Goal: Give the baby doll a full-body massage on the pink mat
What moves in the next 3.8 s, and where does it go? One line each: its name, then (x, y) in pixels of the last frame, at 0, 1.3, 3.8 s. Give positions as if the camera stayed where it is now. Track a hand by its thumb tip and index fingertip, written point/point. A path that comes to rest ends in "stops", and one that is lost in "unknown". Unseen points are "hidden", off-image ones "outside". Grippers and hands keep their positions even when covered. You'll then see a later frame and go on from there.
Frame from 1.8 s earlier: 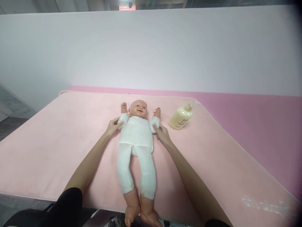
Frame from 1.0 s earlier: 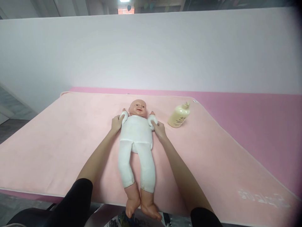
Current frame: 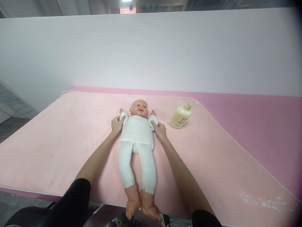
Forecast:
left hand: (125, 116)/(123, 123) (118, 123)/(117, 122) (124, 174)/(121, 148)
right hand: (151, 122)/(152, 126) (155, 135)/(155, 128) (168, 130)/(167, 130)

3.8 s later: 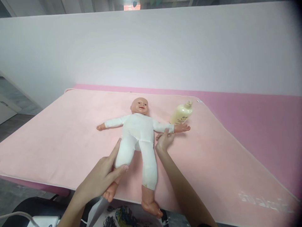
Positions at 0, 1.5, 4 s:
left hand: (121, 167)/(120, 144) (128, 139)/(128, 126) (127, 141)/(125, 128)

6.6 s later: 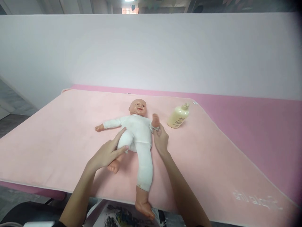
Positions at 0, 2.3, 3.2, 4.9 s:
left hand: (126, 146)/(124, 131) (114, 115)/(105, 110) (115, 115)/(106, 108) unknown
right hand: (155, 128)/(155, 123) (163, 187)/(173, 174) (150, 182)/(155, 183) (153, 191)/(157, 195)

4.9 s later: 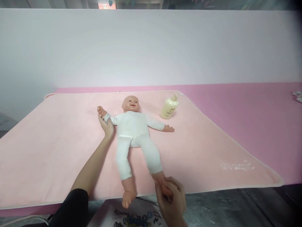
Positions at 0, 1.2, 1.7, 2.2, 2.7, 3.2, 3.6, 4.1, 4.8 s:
right hand: (158, 180)/(163, 183) (149, 136)/(152, 136) (160, 147)/(166, 146) (157, 172)/(163, 173) (151, 139)/(154, 139) (151, 149)/(156, 148) (156, 175)/(159, 174) (164, 158)/(169, 171) (151, 122)/(148, 122)

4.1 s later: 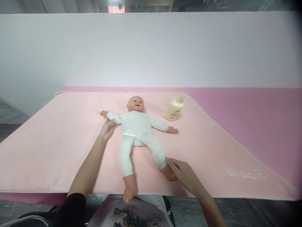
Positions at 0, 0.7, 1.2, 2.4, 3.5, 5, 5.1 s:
left hand: (115, 119)/(112, 115) (115, 119)/(114, 116) (107, 119)/(106, 117) (103, 120)/(100, 117) (102, 121)/(101, 121) (97, 118)/(100, 119) (99, 119)/(100, 119)
right hand: (167, 158)/(171, 171) (155, 122)/(152, 122) (178, 121)/(179, 121) (169, 125)/(171, 126) (171, 123)/(174, 126) (174, 123)/(176, 127) (175, 123)/(175, 127)

